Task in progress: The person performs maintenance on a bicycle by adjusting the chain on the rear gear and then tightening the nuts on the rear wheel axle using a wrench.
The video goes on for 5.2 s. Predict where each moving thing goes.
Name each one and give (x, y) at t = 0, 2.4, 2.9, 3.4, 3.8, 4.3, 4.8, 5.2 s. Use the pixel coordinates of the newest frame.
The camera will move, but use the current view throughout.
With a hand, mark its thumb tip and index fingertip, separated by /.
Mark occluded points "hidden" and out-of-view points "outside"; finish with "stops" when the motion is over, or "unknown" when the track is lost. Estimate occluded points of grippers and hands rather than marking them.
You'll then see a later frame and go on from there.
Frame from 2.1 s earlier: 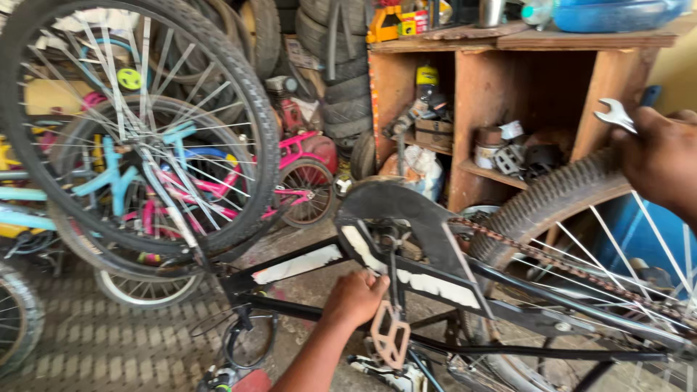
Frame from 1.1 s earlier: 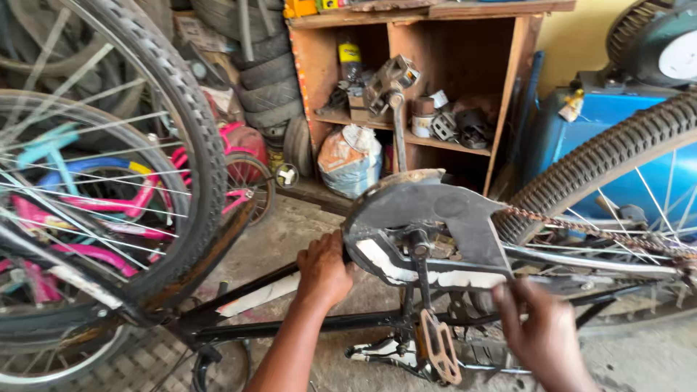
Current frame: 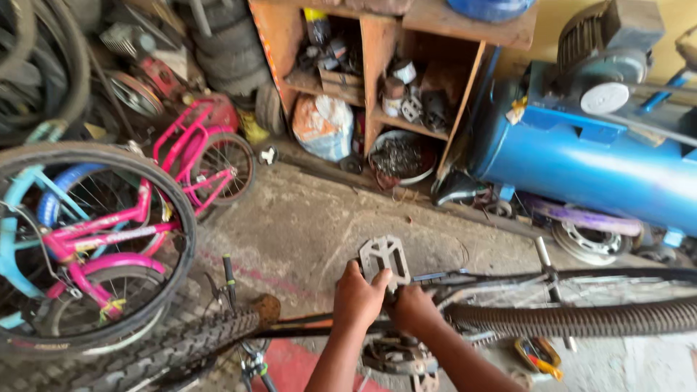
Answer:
black bicycle: (397, 321) (469, 196) (464, 201) (451, 202) (461, 188) (483, 163) (482, 159) (483, 157)
left hand: (388, 269)/(364, 266) (254, 247)/(249, 250) unknown
right hand: (384, 307)/(400, 304) (452, 208)/(453, 223) (456, 194)/(457, 196) (445, 197)/(445, 195) (444, 186)/(445, 192) (441, 192)/(444, 196) (447, 214)/(444, 208) (460, 205)/(455, 202)

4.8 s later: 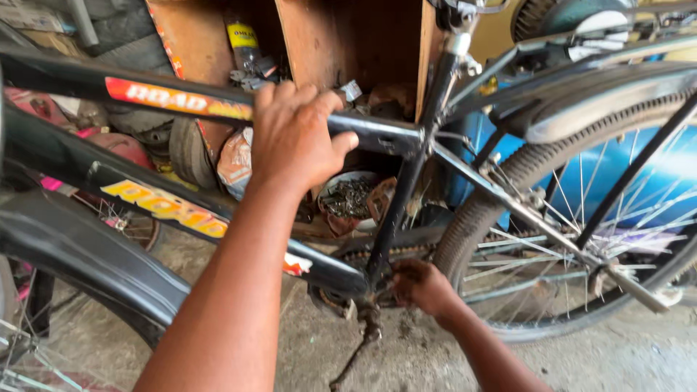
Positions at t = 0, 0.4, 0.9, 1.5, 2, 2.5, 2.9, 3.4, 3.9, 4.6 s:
black bicycle: (405, 191) (407, 187) (417, 196) (425, 194) (418, 201) (412, 211) (405, 211) (410, 208) (430, 189) (426, 187)
left hand: (358, 140)/(339, 109) (359, 135)/(342, 101) (367, 147)/(350, 112) (371, 151)/(355, 115) (371, 164)/(352, 130) (367, 167)/(346, 126) (369, 172)/(346, 127) (401, 178)/(371, 127) (480, 107)/(445, 71) (471, 107)/(443, 70)
right hand: (398, 284)/(395, 272) (406, 272)/(401, 265) (415, 274)/(417, 258) (431, 229)/(441, 208) (403, 209)/(407, 164) (454, 200)/(466, 180) (454, 192)/(459, 176) (455, 186)/(458, 177) (455, 187)/(457, 178) (459, 196)/(462, 166)

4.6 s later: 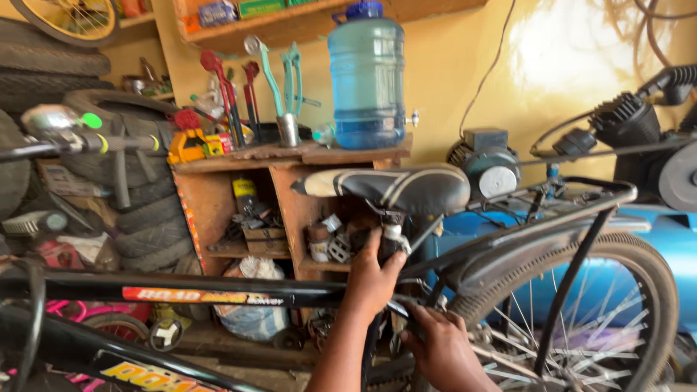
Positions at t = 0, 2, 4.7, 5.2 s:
black bicycle: (376, 321) (285, 378) (369, 371) (369, 369)
left hand: (401, 254)/(380, 227) (327, 266)/(299, 238) unknown
right hand: (404, 328)/(404, 300) outside outside outside

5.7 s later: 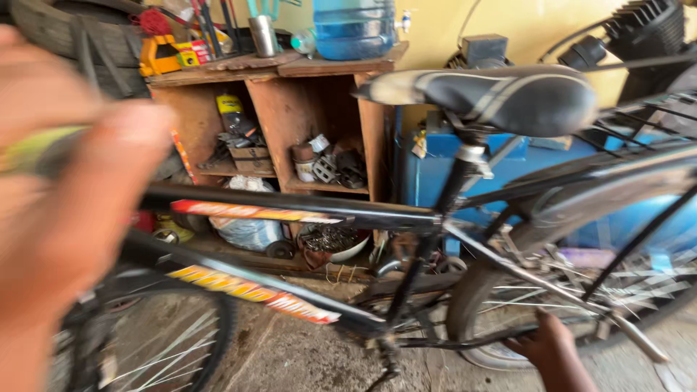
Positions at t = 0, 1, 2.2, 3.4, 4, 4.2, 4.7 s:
black bicycle: (416, 267) (488, 213) (414, 174) (460, 200) stops
left hand: (155, 108)/(123, 142) outside outside (399, 269)/(396, 269) (391, 272)/(385, 270) (407, 284)/(401, 283) (468, 331)/(467, 340)
right hand: (540, 310)/(531, 312) (591, 185)/(663, 156) (501, 183)/(575, 120) (465, 344)/(471, 320) outside/(449, 380) outside/(451, 386) (473, 387)/(466, 373)

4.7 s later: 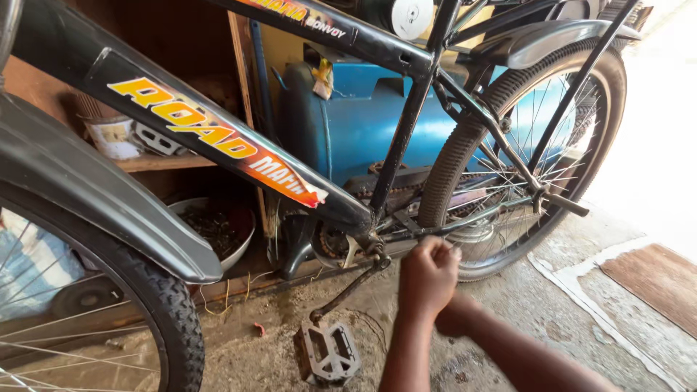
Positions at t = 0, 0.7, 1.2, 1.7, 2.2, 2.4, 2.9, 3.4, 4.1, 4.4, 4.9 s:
silver open-end wrench: hidden hidden hidden (561, 240) (569, 154) (569, 151) (556, 178) (529, 167) (534, 173) (539, 181) (545, 175)
left hand: (454, 253)/(453, 263) (472, 221)/(464, 223) (528, 224)/(513, 219) (574, 179)/(567, 182) (570, 161)/(574, 164) (565, 168)/(563, 170) (564, 179)/(561, 171) (554, 171)/(555, 179) (547, 174)/(548, 179) (552, 174)/(551, 183) (557, 171)/(549, 185)
right hand: (428, 320)/(419, 311) (480, 268)/(473, 263) (454, 268)/(449, 264) (581, 242)/(569, 243) (570, 179)/(566, 184) (564, 178)/(557, 179) (556, 159)/(551, 154) (629, 190)/(611, 188) (549, 197)/(540, 212) (547, 209)/(543, 217) (560, 206)/(559, 211)

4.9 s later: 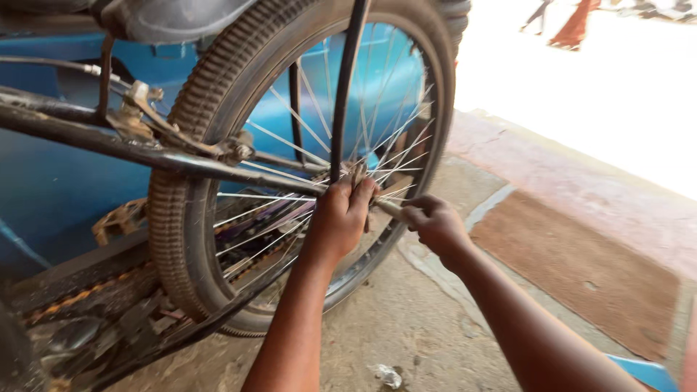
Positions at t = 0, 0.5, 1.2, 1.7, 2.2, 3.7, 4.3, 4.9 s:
silver open-end wrench: (360, 185) (381, 188) (378, 202) (370, 209) (377, 207) (369, 204) stops
left hand: (372, 179)/(371, 197) (394, 183)/(390, 198) (388, 199)/(388, 221) (382, 200)/(379, 219) (385, 200)/(379, 217) (376, 206)/(378, 216) stops

